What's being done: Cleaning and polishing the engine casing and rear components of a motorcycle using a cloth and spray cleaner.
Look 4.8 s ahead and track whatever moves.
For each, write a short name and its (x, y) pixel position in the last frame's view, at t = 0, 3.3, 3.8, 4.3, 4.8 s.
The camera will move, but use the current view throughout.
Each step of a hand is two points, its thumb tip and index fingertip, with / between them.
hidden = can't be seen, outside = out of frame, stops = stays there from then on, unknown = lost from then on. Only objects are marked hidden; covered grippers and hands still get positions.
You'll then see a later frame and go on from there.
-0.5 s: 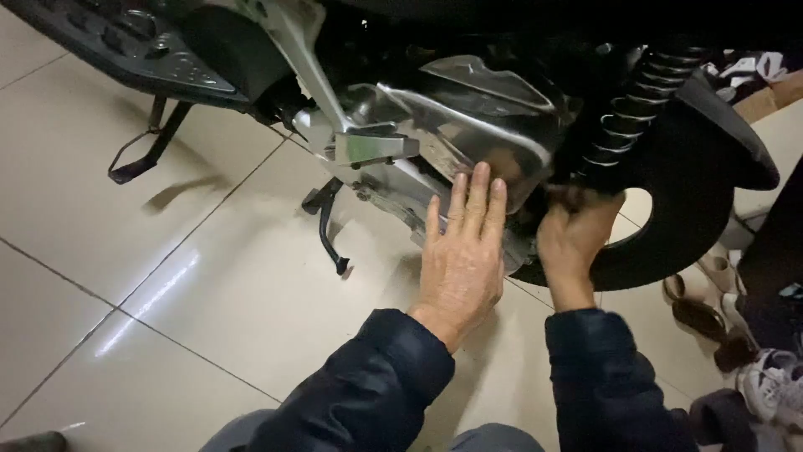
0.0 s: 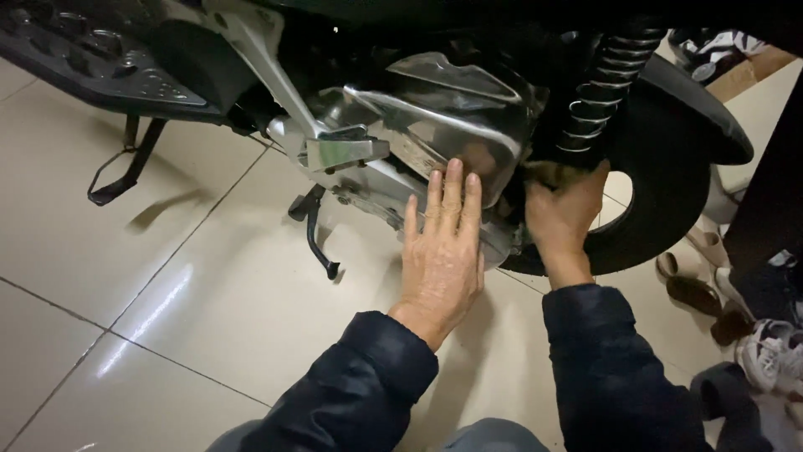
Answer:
black and beige striped cloth: (558, 176) hidden hidden hidden (470, 308)
black side kickstand with wire loop: (125, 166) (234, 149) stops
left hand: (472, 247)/(476, 178) (207, 146)/(230, 155) (326, 277)/(330, 284) (371, 299)/(373, 300) (454, 287)/(463, 280)

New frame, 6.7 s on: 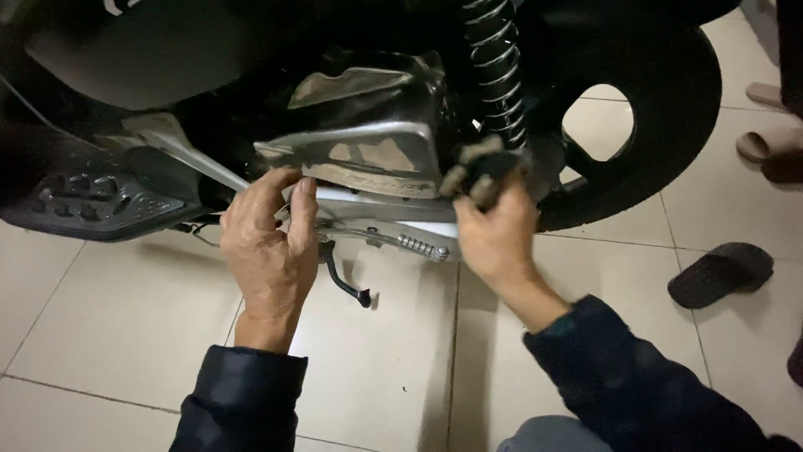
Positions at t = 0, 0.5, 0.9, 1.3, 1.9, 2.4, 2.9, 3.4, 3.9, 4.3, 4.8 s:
black and beige striped cloth: (487, 173) (481, 180) (356, 130) (255, 154) (320, 134) (350, 133) (270, 156) (240, 150) (263, 162) (323, 172) (306, 228)
silver folding passenger footpeg: (286, 205) (290, 199) (268, 219) (258, 239) (265, 237) stops
left hand: (309, 179)/(300, 172) (310, 182)/(303, 179) (278, 219)/(275, 222) (253, 261)/(224, 236) (265, 252)/(253, 256) (271, 249)/(241, 239) (267, 253)/(238, 238) (268, 254)/(236, 236) (268, 255)/(235, 237) (273, 247)/(247, 249) (264, 256)/(234, 238)
right hand: (456, 190)/(466, 169) (459, 192)/(460, 180) (401, 159)/(379, 142) (291, 160)/(269, 146) (372, 157)/(340, 126) (416, 157)/(355, 105) (320, 159)/(281, 132) (277, 158)/(280, 149) (306, 166)/(251, 151) (366, 196)/(341, 163) (323, 220)/(293, 204)

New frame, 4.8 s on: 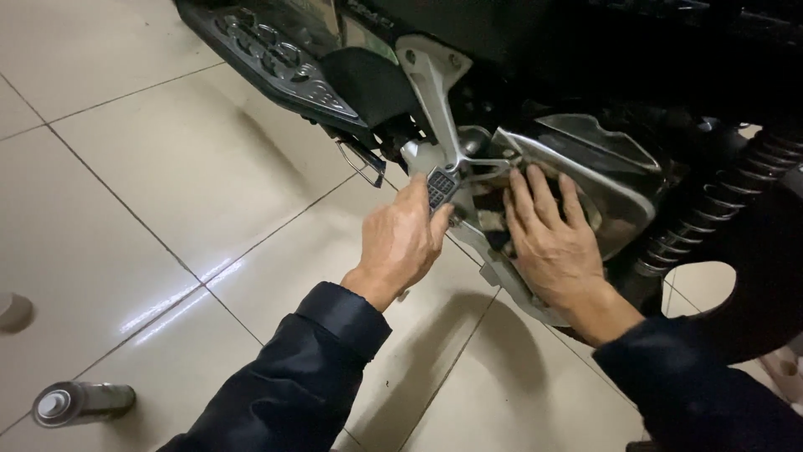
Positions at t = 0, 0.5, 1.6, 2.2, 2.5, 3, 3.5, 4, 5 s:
black and beige striped cloth: (499, 213) (532, 222) (629, 254) (663, 197) (596, 142) (673, 233) (652, 185) (666, 194) (632, 154)
right hand: (518, 217)/(507, 190) (552, 248)/(537, 229) (582, 273)/(603, 254) (635, 216)/(669, 189) (610, 184)/(614, 141) (638, 246)/(650, 240) (635, 200)/(649, 199) (641, 216)/(662, 221) (669, 164)/(671, 130)

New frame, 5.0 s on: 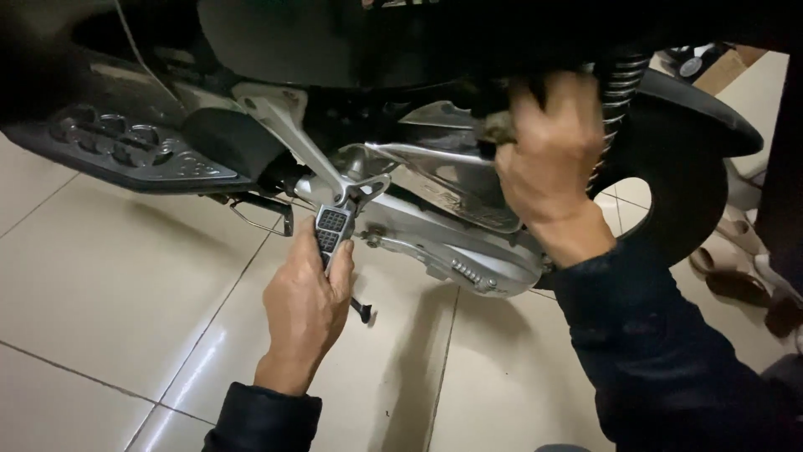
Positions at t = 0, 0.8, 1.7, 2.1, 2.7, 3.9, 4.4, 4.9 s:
right hand: (535, 120)/(522, 88) (498, 105)/(508, 103) (446, 117)/(498, 117) (440, 84)/(492, 92) (449, 103)/(508, 117) (488, 134)/(510, 141) (531, 165)/(545, 172) (510, 86)/(521, 105)

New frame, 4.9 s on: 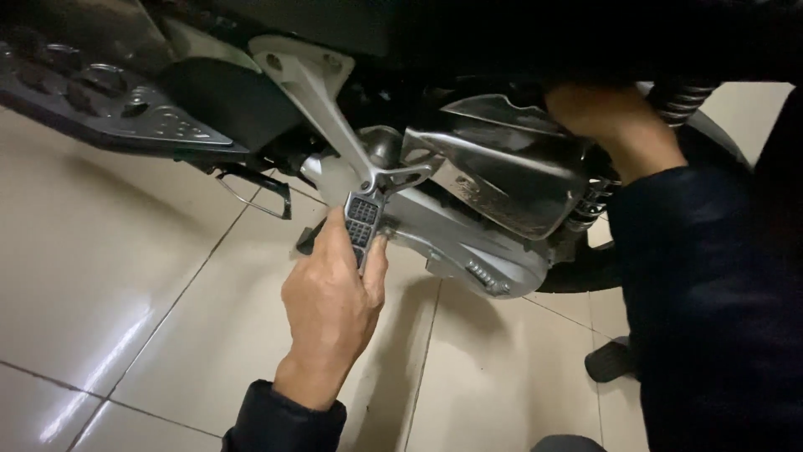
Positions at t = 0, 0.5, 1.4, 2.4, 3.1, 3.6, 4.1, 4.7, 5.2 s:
black and beige striped cloth: hidden hidden hidden hidden hidden hidden hidden (445, 252) (425, 357)
silver folding passenger footpeg: (363, 222) (362, 229) (367, 233) (368, 233) (370, 232) (368, 233) (371, 231) (372, 231) (372, 240)
left hand: (382, 240)/(350, 210) (384, 246)/(344, 214) (386, 250)/(349, 219) (389, 249)/(351, 214) (389, 249)/(347, 217) (390, 249)/(344, 219) (394, 246)/(348, 217) (393, 251)/(347, 218) (410, 392)/(408, 380)
right hand: (560, 91)/(562, 112) (550, 77)/(546, 102) (452, 114)/(483, 97) (473, 93)/(484, 98) (469, 96)/(481, 94) (484, 111)/(495, 127) (479, 132)/(470, 123) (467, 339)/(464, 339) (454, 298)/(450, 308)

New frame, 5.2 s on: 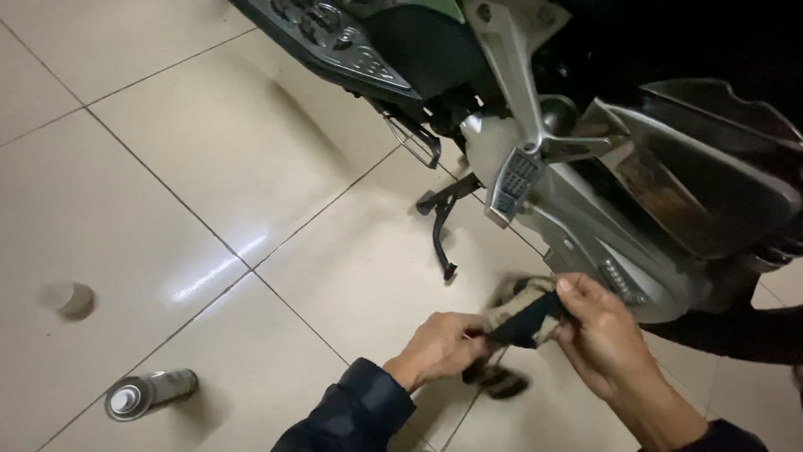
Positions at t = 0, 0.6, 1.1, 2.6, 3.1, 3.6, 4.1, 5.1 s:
black and beige striped cloth: (517, 321) (554, 324) (544, 335) (581, 307) (492, 300) (555, 313) (687, 288) (596, 244)
left hand: (494, 345)/(493, 337) (460, 147)/(452, 110) (454, 120)/(455, 107) (502, 356)/(503, 315) (495, 285)/(481, 289) (551, 336)/(543, 289) (520, 355)/(512, 341) (464, 399)/(459, 396)
right hand: (565, 278)/(558, 286) (617, 297)/(620, 284) (597, 310)/(592, 304) (650, 295)/(638, 271) (543, 350)/(546, 316) (557, 322)/(548, 300) (703, 331)/(721, 284) (588, 264)/(628, 222)

